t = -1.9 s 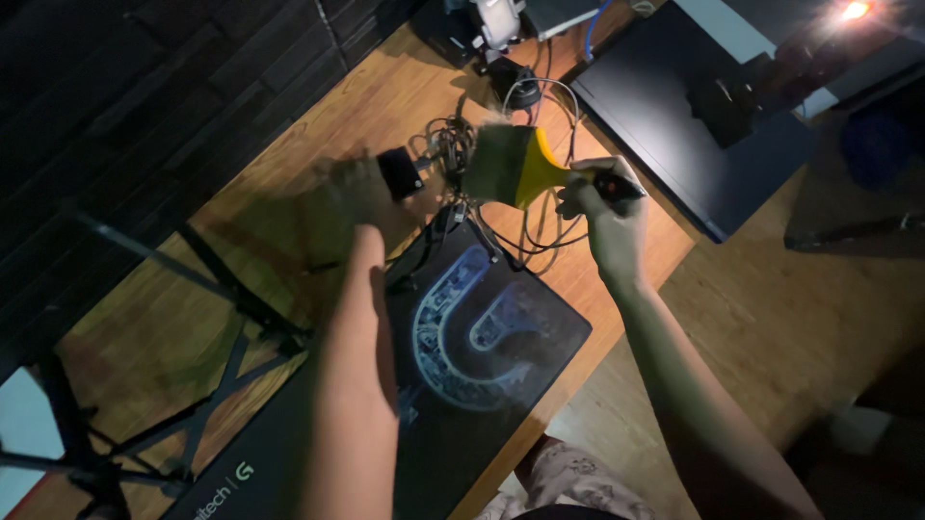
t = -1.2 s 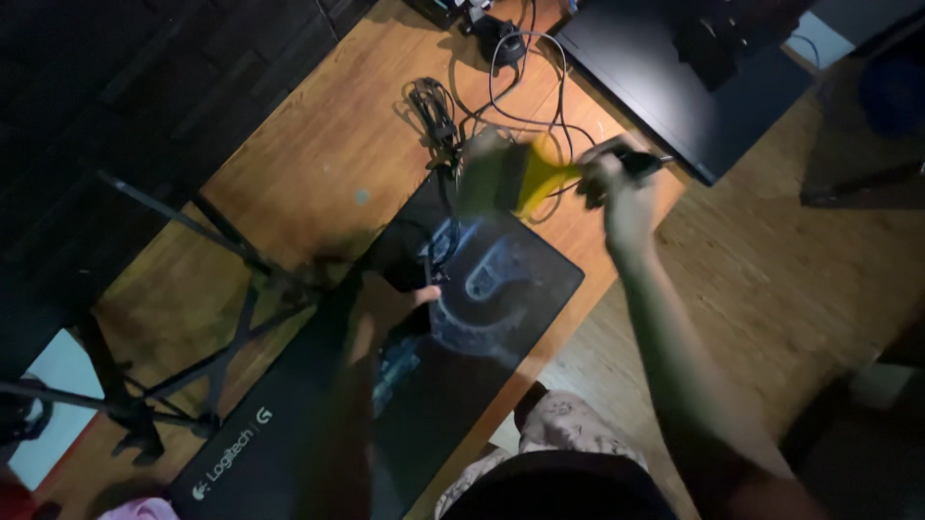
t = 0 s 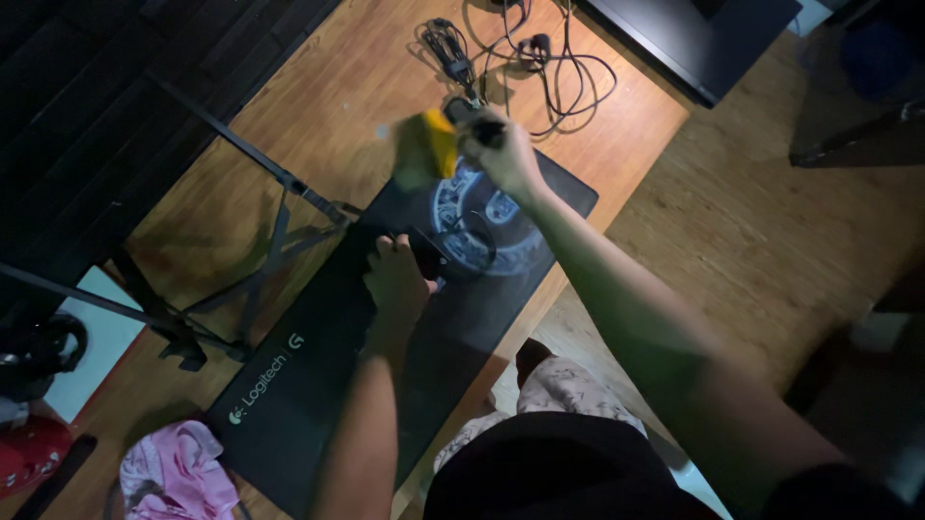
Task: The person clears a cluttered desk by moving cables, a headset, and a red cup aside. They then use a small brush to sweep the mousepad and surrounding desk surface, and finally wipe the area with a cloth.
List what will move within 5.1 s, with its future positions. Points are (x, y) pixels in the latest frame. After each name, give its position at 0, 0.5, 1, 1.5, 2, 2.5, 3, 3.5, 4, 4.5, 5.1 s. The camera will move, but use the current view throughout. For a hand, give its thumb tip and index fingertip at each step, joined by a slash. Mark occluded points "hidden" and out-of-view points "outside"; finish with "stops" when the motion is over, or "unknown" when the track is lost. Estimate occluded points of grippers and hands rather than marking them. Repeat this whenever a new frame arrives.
yellow-handled paintbrush: (438, 143) (474, 144) (470, 152) (531, 213) (612, 186) (644, 196) (697, 177) (674, 174) (631, 212) (530, 172) (516, 137)
black external hard drive with lead: (425, 257) hidden hidden hidden hidden hidden hidden hidden hidden (404, 311) (404, 311)
long loose black cable with strap: (549, 64) (549, 64) (549, 64) (549, 64) (549, 64) (549, 64) (549, 64) (702, 82) (635, 85) (480, 79) (414, 161)
left hand: (433, 280)/(403, 238) (472, 266)/(455, 233) (430, 234)/(423, 234) (455, 197)/(446, 198) (492, 214)/(485, 207) (542, 158)/(540, 127) (550, 164)/(539, 131) (523, 176)/(535, 166) (524, 161)/(525, 148) (389, 92)/(387, 102) (414, 168)/(405, 179)
right hand: (468, 134)/(467, 124) (507, 134)/(514, 127) (499, 135)/(500, 130) (566, 193)/(571, 186) (637, 169)/(644, 171) (656, 189)/(667, 187) (729, 178)/(736, 178) (703, 171)/(707, 173) (658, 206)/(664, 206) (566, 171)/(569, 169) (556, 127)/(561, 124)

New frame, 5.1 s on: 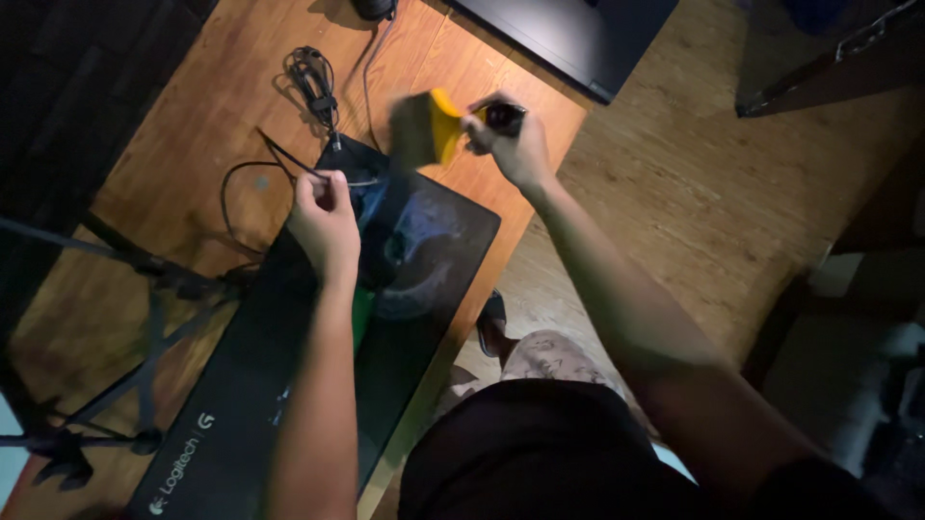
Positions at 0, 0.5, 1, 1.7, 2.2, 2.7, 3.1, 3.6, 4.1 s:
yellow-handled paintbrush: (442, 126) (427, 164) (442, 148) (474, 158) (451, 125) (636, 178) (765, 297) outside outside
tightly bundled black cable: (315, 90) (315, 90) (315, 90) (391, 170) (396, 177) (512, 153) (696, 223) (894, 449) outside
long loose black cable with strap: (282, 181) (233, 161) (248, 154) (236, 180) stops
left hand: (336, 173)/(330, 185) (248, 149)/(254, 156) (286, 154)/(269, 158) (418, 257)/(403, 246) (402, 221)/(394, 224) (507, 191)/(507, 194) (677, 254)/(674, 255) (896, 444)/(878, 447) outside
right hand: (482, 110)/(488, 105) (471, 139)/(472, 142) (472, 133)/(481, 130) (511, 139)/(513, 137) (496, 132)/(497, 126) (678, 183)/(682, 183) (793, 304)/(786, 304) outside outside

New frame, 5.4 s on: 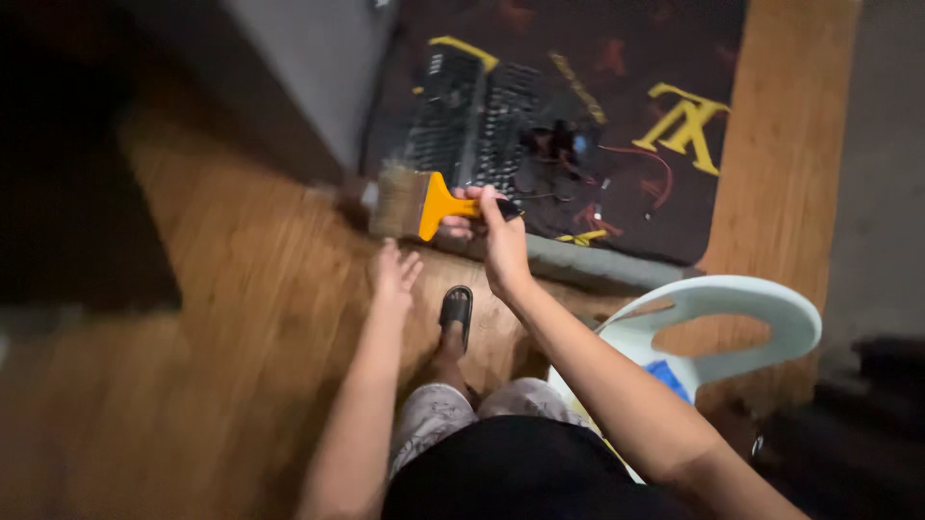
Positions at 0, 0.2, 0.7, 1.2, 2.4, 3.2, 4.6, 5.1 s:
yellow-handled paintbrush: (435, 207) (324, 305) outside outside outside outside outside outside
left hand: (394, 241)/(396, 243) (295, 317)/(320, 309) outside outside outside outside outside outside
right hand: (488, 193)/(468, 198) (386, 256)/(368, 267) outside outside outside outside outside outside

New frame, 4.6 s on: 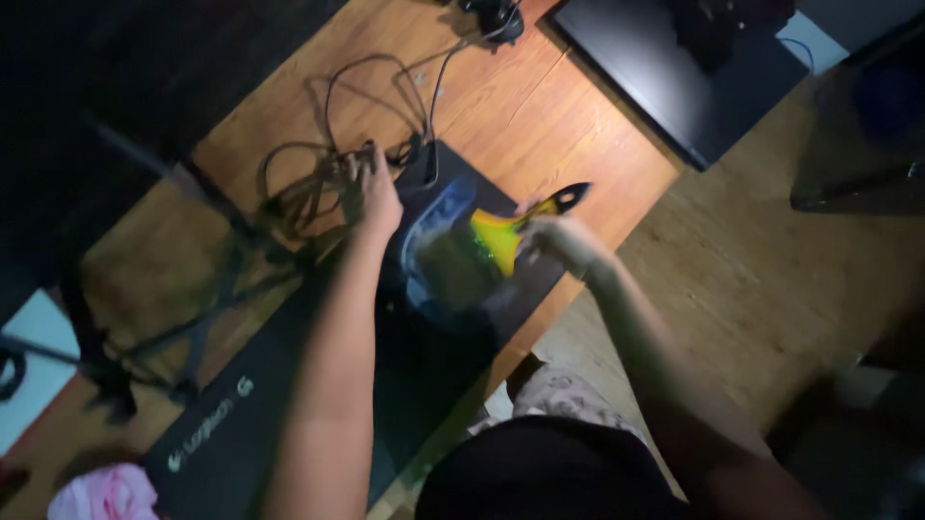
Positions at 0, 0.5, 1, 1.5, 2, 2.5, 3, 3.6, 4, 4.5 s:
yellow-handled paintbrush: (496, 241) (463, 253) (399, 337) stops
long loose black cable with strap: (354, 156) (371, 161) (399, 201) (427, 210) (440, 165) (480, 121) (475, 66) (442, 108) (427, 104) (409, 126)
left hand: (383, 184)/(372, 144) (392, 188)/(378, 178) (418, 180)/(408, 168) (434, 225)/(401, 184) (410, 194)/(407, 183) (401, 92)/(400, 74) (438, 50)/outside (396, 118)/(366, 72) (417, 173)/(378, 119) (443, 191)/(433, 172)
right hand: (528, 221)/(521, 214) (470, 220)/(480, 178) (416, 209)/(418, 159) (473, 151)/(462, 156) (489, 146)/(489, 142) (532, 80)/(536, 68) (541, 11)/outside (487, 80)/(489, 80) (497, 126)/(499, 126) (468, 204)/(482, 211)

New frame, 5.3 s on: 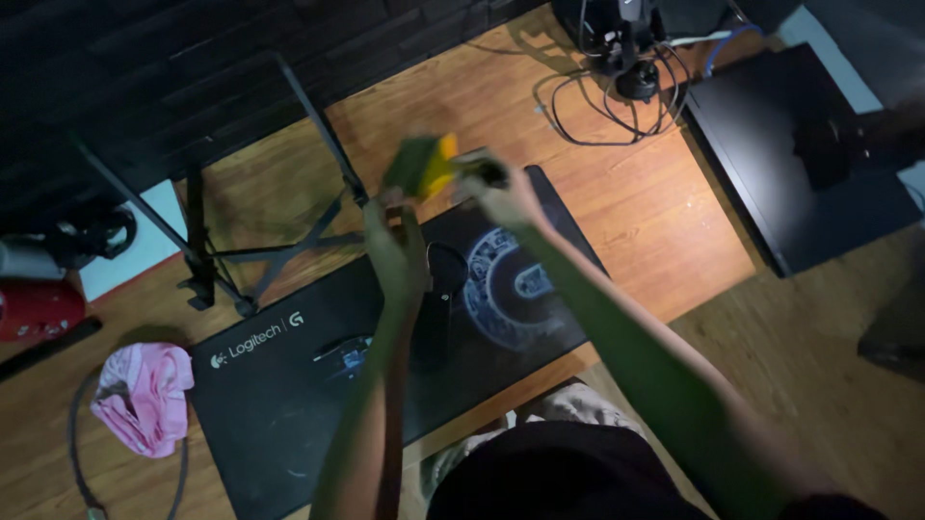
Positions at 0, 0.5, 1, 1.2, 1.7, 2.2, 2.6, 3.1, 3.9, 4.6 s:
yellow-handled paintbrush: (438, 166) (432, 158) (508, 102) (520, 182) (687, 258) (750, 260) (722, 300) (645, 337) (630, 313) (188, 431)
left hand: (405, 208)/(396, 193) (416, 232)/(398, 211) (431, 239)/(414, 216) (468, 248)/(452, 224) (536, 274)/(528, 248) (573, 303)/(572, 275) (554, 300)/(557, 279) (482, 340)/(475, 325) (416, 344)/(401, 333) (256, 359)/(238, 353)
right hand: (465, 184)/(460, 168) (464, 158)/(464, 148) (512, 112)/(530, 95) (533, 165)/(545, 162) (676, 221)/(692, 221) (749, 260)/(752, 256) (705, 289)/(697, 280) (612, 301)/(606, 289) (595, 291)/(595, 281) (293, 342)/(294, 326)

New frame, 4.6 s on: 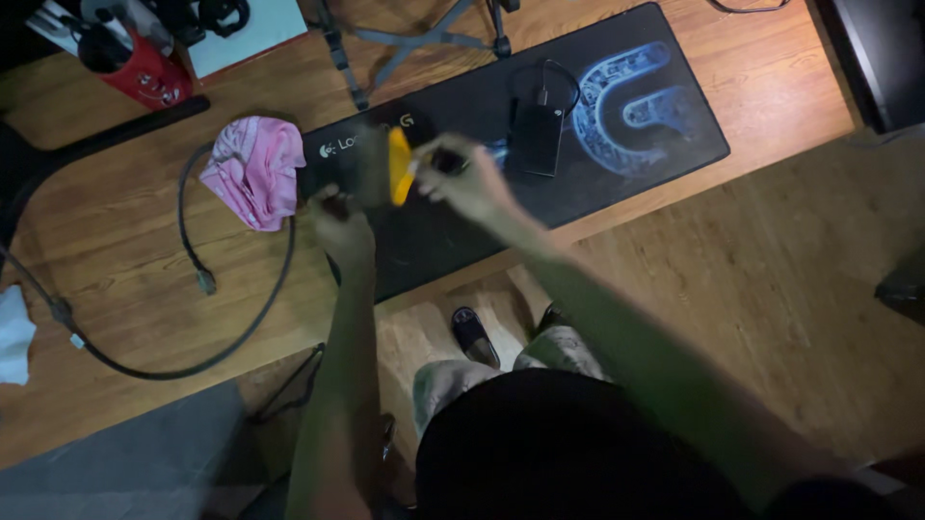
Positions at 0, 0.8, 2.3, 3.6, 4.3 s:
yellow-handled paintbrush: (399, 165) (702, 209) (831, 202) (690, 402) (684, 449)
black external hard drive with lead: (536, 139) (536, 139) (536, 139) (652, 233) (664, 356)
short black cable: (469, 170) (469, 170) (469, 170) (584, 278) hidden
left hand: (350, 199)/(336, 189) (565, 201)/(564, 191) (658, 181)/(656, 158) (618, 259)/(614, 241) (645, 351)/(630, 337)
right hand: (421, 168)/(422, 154) (737, 194)/(732, 193) (833, 230)/(832, 230) (681, 428)/(681, 423) (691, 473)/(673, 461)

